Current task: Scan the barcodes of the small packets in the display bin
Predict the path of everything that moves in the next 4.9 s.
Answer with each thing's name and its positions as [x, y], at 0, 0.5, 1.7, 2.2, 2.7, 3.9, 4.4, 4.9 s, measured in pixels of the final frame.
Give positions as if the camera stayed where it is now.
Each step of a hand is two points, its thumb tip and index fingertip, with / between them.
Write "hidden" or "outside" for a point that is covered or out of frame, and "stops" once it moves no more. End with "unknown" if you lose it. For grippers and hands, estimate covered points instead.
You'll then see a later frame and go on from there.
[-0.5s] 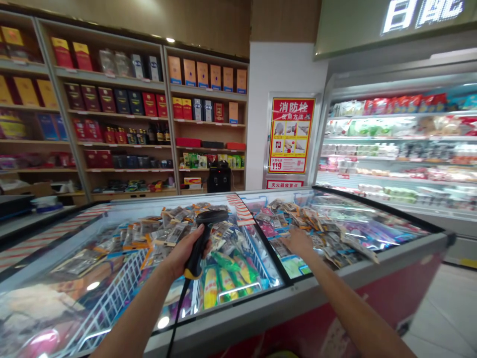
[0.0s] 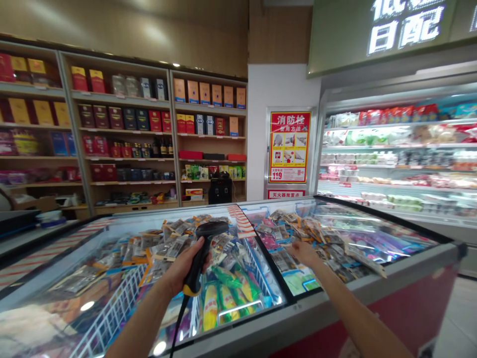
black and yellow barcode scanner: [201, 253] [201, 258] [193, 260] [184, 265] [163, 269] [202, 263] [181, 267] [188, 261]
small clear snack packet: [289, 249] [267, 230] [248, 230] [247, 233] [223, 241] hidden hidden hidden
small clear snack packet: hidden hidden hidden hidden hidden [282, 239] [244, 232] [242, 230]
left hand: [204, 239]/[212, 247] [205, 241]/[211, 252] [196, 243]/[201, 258] [188, 247]/[197, 258] [167, 250]/[174, 265] [205, 246]/[215, 257] [183, 249]/[192, 262] [189, 245]/[197, 254]
right hand: [290, 248]/[294, 250] [270, 230]/[266, 227] [250, 231]/[250, 227] [249, 233]/[247, 229] [218, 237]/[224, 229] [278, 247]/[283, 247] [244, 233]/[243, 229] [244, 232]/[244, 227]

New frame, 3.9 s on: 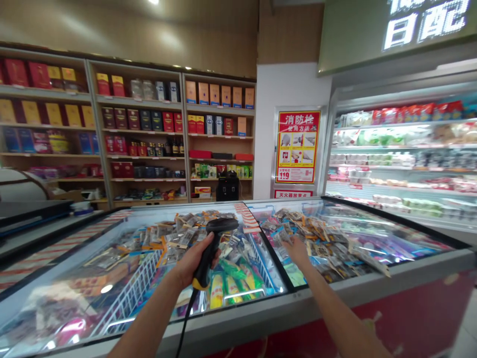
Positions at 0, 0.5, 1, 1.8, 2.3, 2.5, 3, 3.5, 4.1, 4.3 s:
black and yellow barcode scanner: [211, 248] [193, 250] [199, 247] [186, 249] [165, 255] [170, 252] [214, 242] [219, 239] [209, 247] [206, 245]
small clear snack packet: [285, 235] [249, 226] [248, 225] [248, 227] [219, 231] hidden hidden hidden hidden hidden
small clear snack packet: hidden hidden hidden hidden hidden hidden hidden [276, 227] [264, 222] [253, 223]
left hand: [214, 233]/[222, 244] [195, 236]/[202, 248] [200, 233]/[207, 242] [188, 236]/[196, 244] [165, 241]/[172, 251] [172, 239]/[181, 246] [216, 230]/[223, 238] [221, 228]/[228, 235] [211, 232]/[219, 241] [210, 230]/[217, 240]
right hand: [282, 241]/[286, 242] [249, 227]/[249, 224] [249, 226]/[249, 222] [250, 228]/[250, 223] [219, 227]/[221, 221] [215, 226]/[220, 221] [277, 227]/[281, 223] [282, 228]/[281, 224] [261, 227]/[265, 226] [249, 228]/[254, 228]

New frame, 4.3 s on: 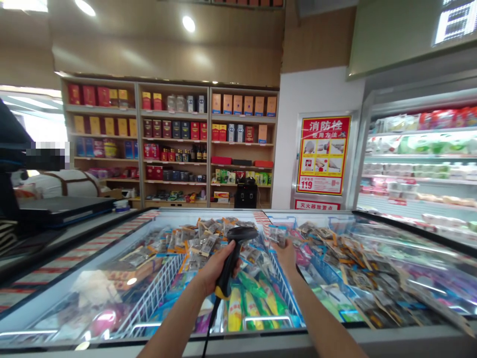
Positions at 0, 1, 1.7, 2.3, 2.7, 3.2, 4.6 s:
black and yellow barcode scanner: [231, 257] [218, 257] [230, 250] [241, 250] [233, 257] [235, 257] [257, 239]
small clear snack packet: hidden hidden hidden [300, 232] [282, 234] [276, 236] hidden
left hand: [235, 241]/[242, 252] [220, 242]/[229, 249] [232, 239]/[239, 245] [243, 237]/[250, 245] [236, 242]/[243, 253] [239, 242]/[247, 251] [258, 227]/[264, 236]
right hand: [273, 241]/[278, 242] [265, 241]/[269, 239] [294, 234]/[295, 229] [296, 238]/[299, 236] [278, 239]/[278, 235] [274, 242]/[276, 238] [329, 245]/[335, 239]

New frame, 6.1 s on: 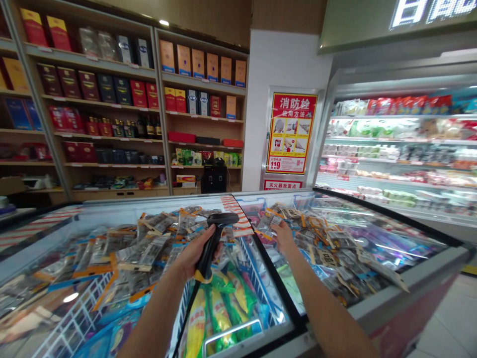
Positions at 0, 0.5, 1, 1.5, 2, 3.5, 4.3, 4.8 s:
black and yellow barcode scanner: [212, 243] [209, 242] [222, 248] [217, 244] [202, 236] [220, 245] [216, 242] [215, 241]
orange-edged snack packet: [270, 221] [263, 224] [270, 219] [268, 219] [233, 223] hidden hidden hidden
orange-edged snack packet: hidden hidden hidden hidden hidden [268, 223] [262, 223] [247, 225]
left hand: [214, 227]/[222, 238] [211, 226]/[219, 236] [225, 230]/[232, 242] [220, 227]/[227, 238] [204, 220]/[212, 229] [222, 229]/[228, 242] [219, 226]/[227, 235] [219, 224]/[226, 235]
right hand: [269, 224]/[270, 220] [265, 229]/[268, 226] [269, 225]/[271, 222] [266, 225]/[269, 225] [237, 224]/[241, 221] [273, 226]/[275, 225] [268, 225]/[268, 223] [256, 224]/[254, 219]

